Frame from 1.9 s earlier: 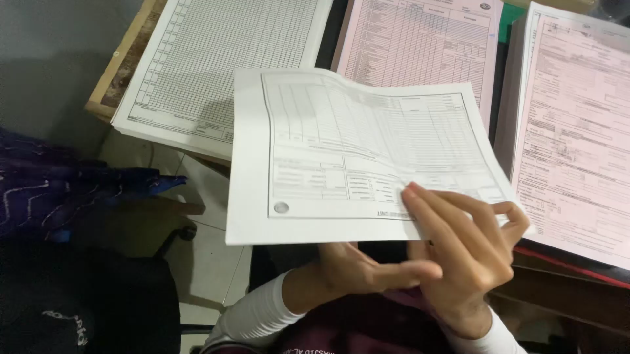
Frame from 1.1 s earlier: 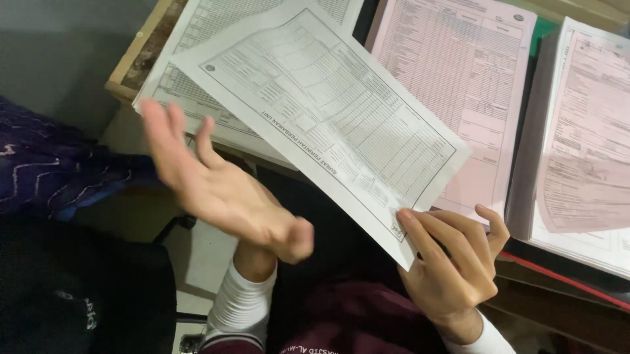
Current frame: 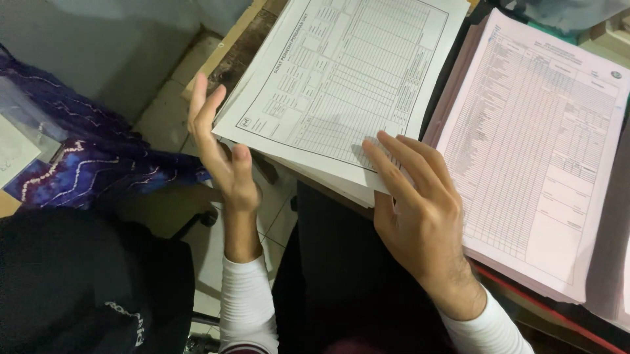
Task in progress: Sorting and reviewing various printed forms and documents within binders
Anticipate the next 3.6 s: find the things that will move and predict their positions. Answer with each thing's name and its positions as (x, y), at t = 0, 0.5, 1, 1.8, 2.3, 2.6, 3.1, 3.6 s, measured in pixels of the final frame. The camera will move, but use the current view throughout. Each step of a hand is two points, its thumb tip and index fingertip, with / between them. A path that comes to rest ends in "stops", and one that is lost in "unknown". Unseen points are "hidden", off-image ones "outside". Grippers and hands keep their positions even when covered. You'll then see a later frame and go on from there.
white landscape work order form: (352, 74) (352, 81) (341, 81) stops
left hand: (238, 149)/(219, 91) (240, 120)/(242, 102) (243, 133)/(230, 105) (329, 184)/(325, 146) (330, 188)/(326, 150) (328, 188)/(325, 147) (333, 185)/(328, 145) (422, 184)/(380, 156)
right hand: (399, 180)/(369, 145) (352, 187)/(359, 142) (357, 187)/(368, 147) (317, 177)/(313, 120) (307, 35)/(324, 31) outside/(347, 21) (329, 52)/(335, 20) (588, 318)/(599, 241)

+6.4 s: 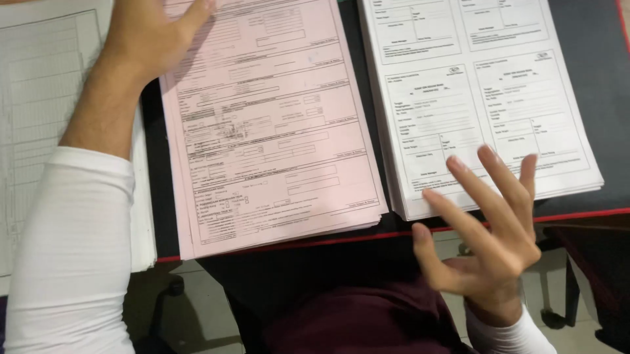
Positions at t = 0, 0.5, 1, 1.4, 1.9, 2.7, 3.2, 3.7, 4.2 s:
white four-slip form: (474, 69) (487, 84) (477, 98) (461, 100) (247, 125) outside outside outside outside
right hand: (422, 220)/(424, 200) (475, 208)/(448, 204) (460, 207)/(454, 210) (479, 201)/(467, 221) (404, 205)/(364, 205) (111, 242)/(44, 255) (95, 273)/(42, 251) (108, 280)/(73, 241) (282, 250)/(269, 191)

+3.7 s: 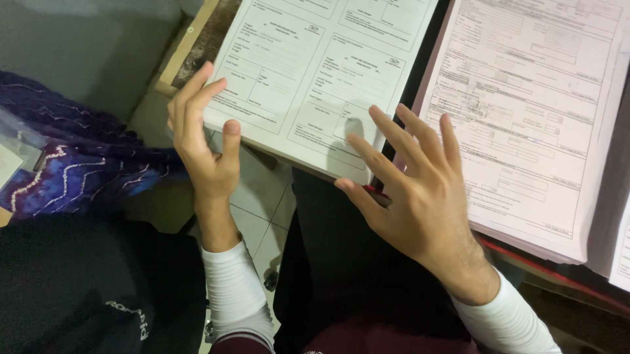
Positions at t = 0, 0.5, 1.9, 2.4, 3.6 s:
pink docket form: (622, 246) (622, 246) (627, 85) (538, 71) (490, 54)
left hand: (233, 122)/(225, 85) (395, 189)/(392, 160) (413, 141)/(394, 98) (398, 131)/(393, 81) (404, 145)/(406, 109)
right hand: (340, 183)/(355, 137) (479, 245)/(510, 191) (549, 163)/(515, 152) (456, 148)/(426, 120) (469, 187)/(500, 150)

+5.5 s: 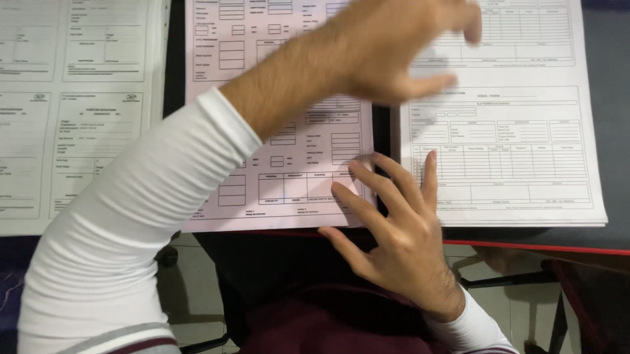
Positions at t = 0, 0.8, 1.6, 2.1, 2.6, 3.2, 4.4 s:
white two-table form with oval logo: (502, 88) (494, 69) (273, 118) (87, 150) (69, 172) (92, 170) (80, 176)
right hand: (321, 222)/(335, 192) (319, 231)/(331, 190) (443, 166)/(440, 182) (435, 145)/(440, 113) unknown

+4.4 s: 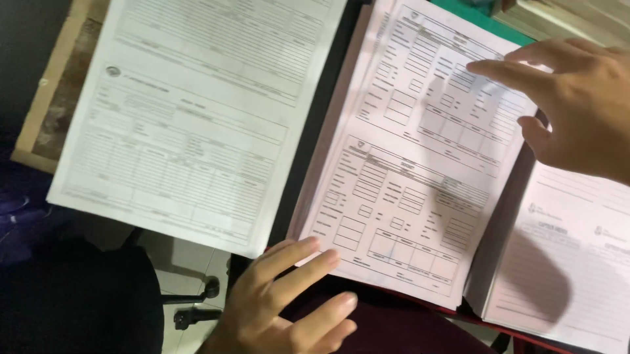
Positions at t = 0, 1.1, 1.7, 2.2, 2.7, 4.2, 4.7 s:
pink Captain Order form: (576, 236) (576, 236) (576, 236) (576, 236) (576, 236) (568, 173) (451, 160)
left hand: (352, 322)/(341, 298) (347, 290)/(329, 258) (372, 293)/(373, 273) (369, 298)/(369, 275) (414, 296)/(375, 253) (541, 265)/(545, 274) (370, 271)/(372, 278)
right hand: (524, 109)/(470, 67) (505, 93)/(470, 35) (389, 237)/(346, 182) (417, 112)/(404, 43) unknown

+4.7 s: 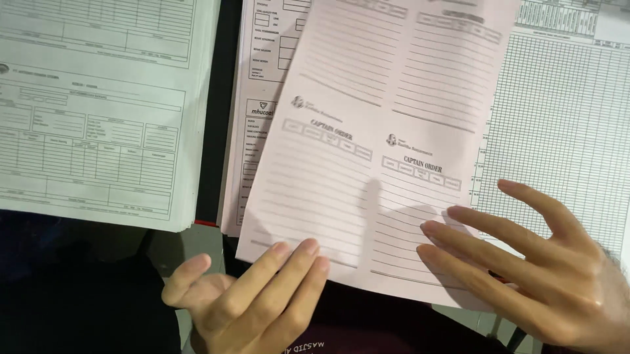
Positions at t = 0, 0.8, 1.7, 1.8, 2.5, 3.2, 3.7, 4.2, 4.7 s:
pink Captain Order form: (384, 128) (325, 132) (331, 141) (326, 139) (313, 132) stops
left hand: (318, 258)/(326, 264) (313, 264)/(290, 222) (299, 285)/(264, 242) (295, 282)/(262, 248) (287, 287)/(268, 239) (336, 274)/(318, 256) (365, 245)/(329, 151) (367, 247)/(334, 152) (366, 243)/(333, 147)
right hand: (441, 266)/(426, 248) (451, 153)/(395, 99) (457, 99)/(382, 0) (456, 84)/outside (366, 207)/(314, 157) (346, 163)/(316, 98) (344, 168)/(317, 84) (351, 204)/(306, 96) (359, 177)/(325, 55)

